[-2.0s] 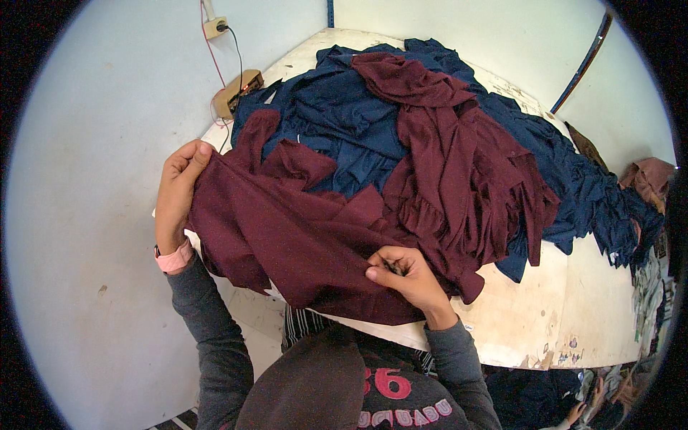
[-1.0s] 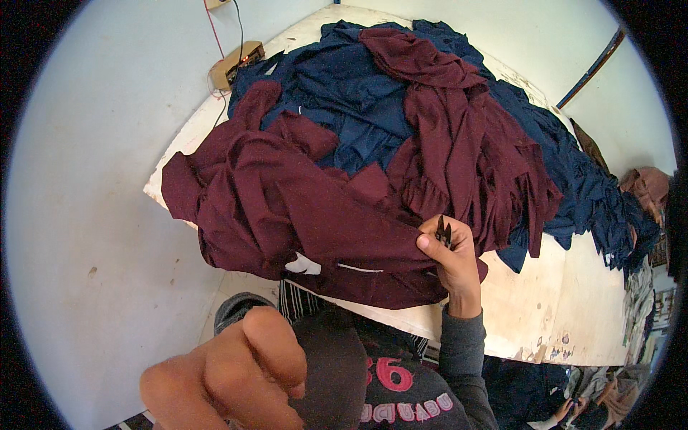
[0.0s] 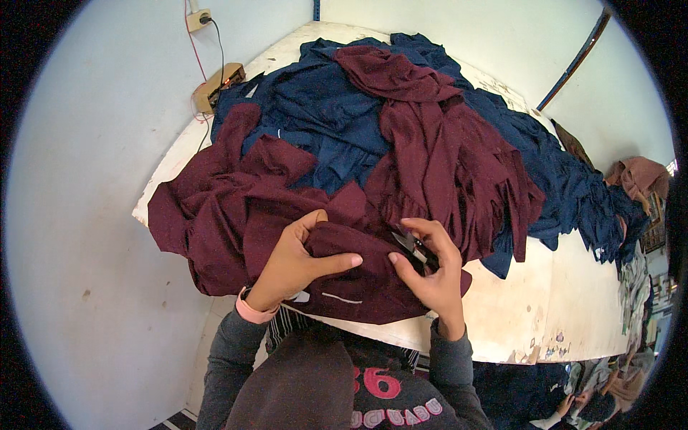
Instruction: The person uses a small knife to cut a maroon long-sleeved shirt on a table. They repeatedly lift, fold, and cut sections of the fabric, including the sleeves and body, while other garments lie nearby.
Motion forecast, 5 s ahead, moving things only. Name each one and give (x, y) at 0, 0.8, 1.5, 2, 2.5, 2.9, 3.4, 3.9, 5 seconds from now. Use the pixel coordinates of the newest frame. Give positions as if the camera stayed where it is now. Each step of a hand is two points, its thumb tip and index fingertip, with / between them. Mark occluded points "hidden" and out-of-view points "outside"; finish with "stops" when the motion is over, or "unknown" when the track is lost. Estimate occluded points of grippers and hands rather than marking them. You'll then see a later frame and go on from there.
maroon long-sleeved shirt: (285, 220) (284, 222) (286, 223) (285, 222) (289, 220) (286, 229) (299, 264) (273, 226) (438, 217)
small black thread snips: (415, 249) (382, 253) (387, 261) (400, 269) (403, 265) (372, 260) (361, 246) (368, 256) hidden
left hand: (357, 260)/(348, 232) (368, 278)/(355, 238) (367, 279)/(350, 235) (363, 275)/(348, 234) (352, 255)/(340, 222) (254, 123)/(236, 110) (339, 235)/(321, 229) (197, 81)/(214, 83) (289, 225)/(311, 202)
right hand: (394, 252)/(401, 234) (389, 263)/(393, 245) (388, 270)/(394, 252) (390, 271)/(400, 255) (377, 265)/(392, 250) (345, 267)/(351, 263) (333, 251)/(338, 251) (338, 261)/(338, 252) (654, 204)/(652, 185)

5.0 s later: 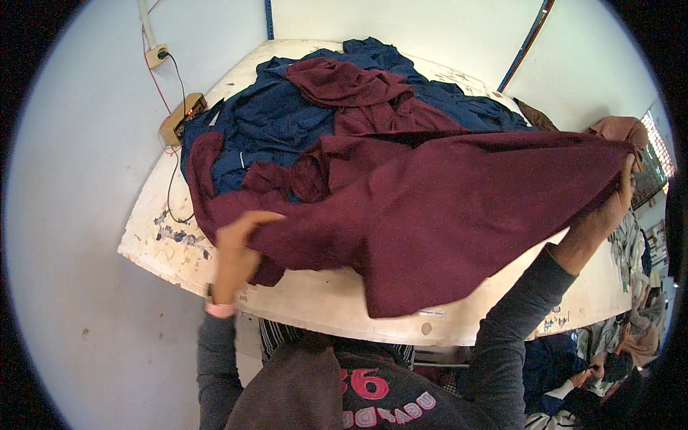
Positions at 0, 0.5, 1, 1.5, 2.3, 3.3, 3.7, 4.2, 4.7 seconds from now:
maroon long-sleeved shirt: (392, 210) (338, 209) (336, 209) (328, 208) (321, 193) (319, 191) (317, 205) (322, 205) (328, 204)
small black thread snips: hidden (515, 175) (416, 259) (404, 254) (322, 223) (324, 211) (307, 279) (350, 241) (351, 247)
left hand: (258, 241)/(275, 216) (189, 174)/(176, 155) (273, 191)/(257, 185) (252, 228)/(259, 220) (273, 256)/(275, 247) (282, 257)/(288, 239) (267, 266)/(279, 251) (261, 259)/(200, 219) (257, 237)/(270, 223)
right hand: (624, 155)/(619, 137) (506, 163)/(507, 153) (412, 255)/(414, 245) (388, 262)/(397, 241) (308, 233)/(310, 216) (315, 217)/(321, 204) (315, 273)/(297, 244) (320, 244)/(319, 234) (311, 253)/(313, 231)

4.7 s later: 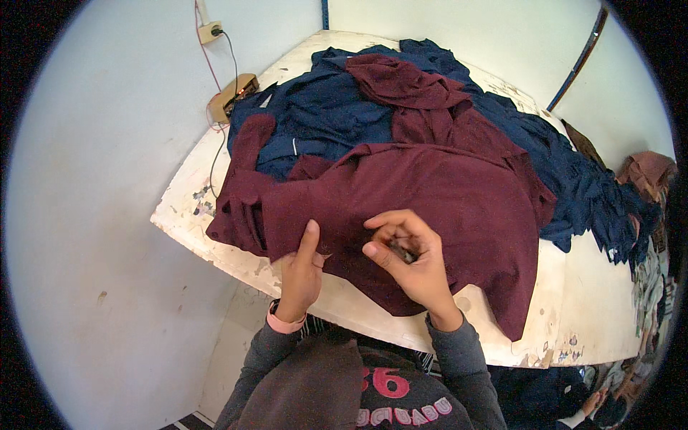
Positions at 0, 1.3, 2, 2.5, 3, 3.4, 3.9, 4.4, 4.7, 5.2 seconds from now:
maroon long-sleeved shirt: (382, 204) (384, 231) (377, 240) (369, 240) (371, 241) (378, 241) (382, 250) (384, 255) (380, 256) (379, 267)
small black thread snips: (402, 252) (538, 318) (390, 309) (363, 309) (355, 319) (394, 319) (388, 334) (399, 338) (404, 350) (408, 353)
left hand: (306, 227)/(319, 214) (241, 229)/(271, 211) (298, 276)/(312, 257) (296, 269)/(318, 250) (291, 279)/(316, 259) (322, 319)/(339, 303) (333, 305)/(343, 320) (328, 309)/(340, 319) (340, 325)/(349, 329) (344, 332)/(353, 335)
right hand: (362, 252)/(367, 230) (529, 322)/(539, 304) (372, 317)/(379, 296) (356, 317)/(357, 298) (346, 324)/(351, 307) (387, 322)/(386, 306) (380, 337)/(385, 324) (381, 338)/(390, 327) (399, 345)/(399, 331) (400, 357)/(409, 348)

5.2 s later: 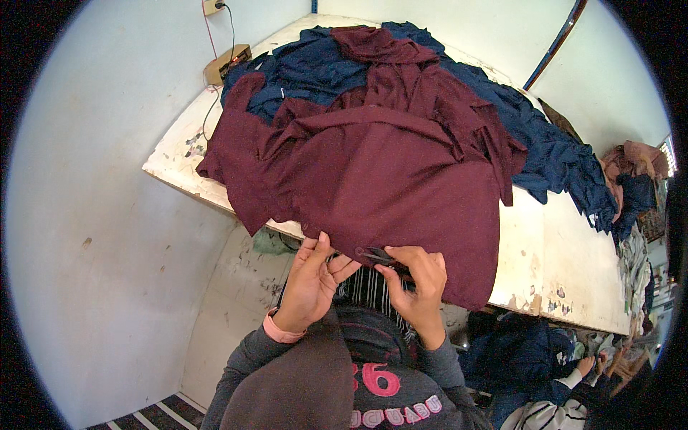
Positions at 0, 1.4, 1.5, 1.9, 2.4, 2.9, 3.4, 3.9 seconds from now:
maroon long-sleeved shirt: (355, 177) (344, 167) (342, 168) (342, 165) (341, 172) (341, 171) (349, 166) (350, 169)
small black thread snips: (387, 260) (353, 222) (360, 214) (360, 208) (361, 234) (378, 232) (390, 235) (397, 233)
left hand: (321, 234)/(330, 236) (307, 194)/(304, 174) (305, 179)/(300, 161) (341, 243)/(328, 244) (364, 268)/(358, 289) (366, 277)/(363, 277) (366, 245)/(370, 239) (371, 237)/(375, 233)
right hand: (379, 267)/(387, 251) (347, 229)/(354, 215) (349, 217)/(358, 207) (350, 208)/(359, 200) (366, 241)/(365, 227) (373, 238)/(375, 224) (389, 243)/(392, 227) (391, 238)/(395, 228)

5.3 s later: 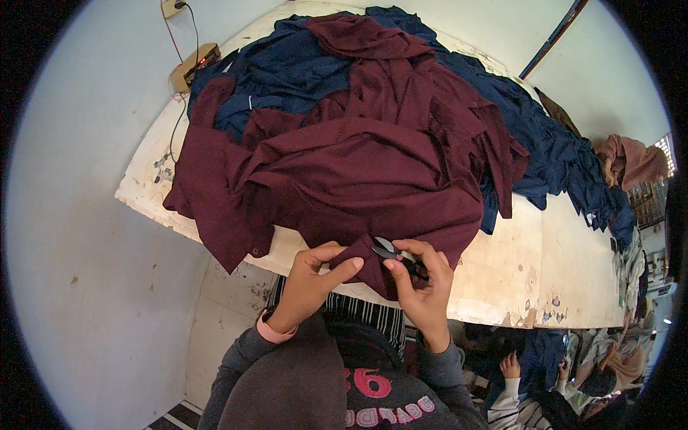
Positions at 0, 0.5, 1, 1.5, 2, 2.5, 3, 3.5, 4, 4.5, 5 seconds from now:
maroon long-sleeved shirt: (333, 181) (335, 181) (336, 182) (335, 182) (334, 183) (342, 197) (354, 232) (346, 193) (332, 213) (331, 219) (336, 224)
small black thread snips: (398, 256) (393, 257) (403, 263) (411, 264) (398, 262) (613, 314) (557, 264) (480, 212) (364, 216) (403, 252) (392, 288)
left hand: (358, 263)/(362, 258) (361, 267)/(363, 248) (361, 263)/(370, 242) (363, 267)/(369, 247) (368, 272)/(375, 262) (328, 260)/(347, 233) (183, 252)/(189, 232) (350, 238)/(349, 219) (320, 316)/(305, 307) (349, 306)/(333, 291) (352, 304)/(335, 298)
right hand: (386, 261)/(397, 246) (387, 263)/(396, 251) (396, 266)/(404, 256) (400, 264)/(410, 254) (392, 268)/(400, 255) (603, 287)/(612, 282) (623, 233)/(627, 225) (466, 208)/(462, 207) (353, 216)/(361, 209) (372, 252)/(381, 246) (372, 292)/(381, 276)

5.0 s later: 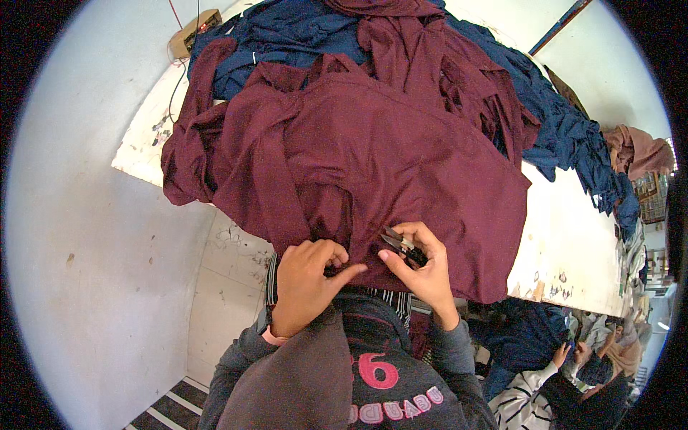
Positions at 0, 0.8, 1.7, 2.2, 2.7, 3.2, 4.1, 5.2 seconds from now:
maroon long-sleeved shirt: (344, 177) (338, 175) (329, 176) (320, 171) stops
small black thread snips: (403, 246) (365, 262) (374, 249) (347, 249) (327, 249) (328, 251) (346, 257) (399, 252)
left hand: (361, 263)/(343, 256) (317, 251)/(313, 249) (334, 261)/(327, 263) (309, 244)/(307, 260) (307, 245)/(301, 249) (307, 247)/(300, 250) (323, 273)/(308, 236) (327, 275)/(314, 231)
right hand: (382, 251)/(391, 233) (351, 267)/(372, 261) (364, 258)/(381, 245) (337, 259)/(357, 244) (322, 260)/(340, 244) (320, 260)/(338, 245) (339, 263)/(358, 254) (370, 259)/(366, 247)

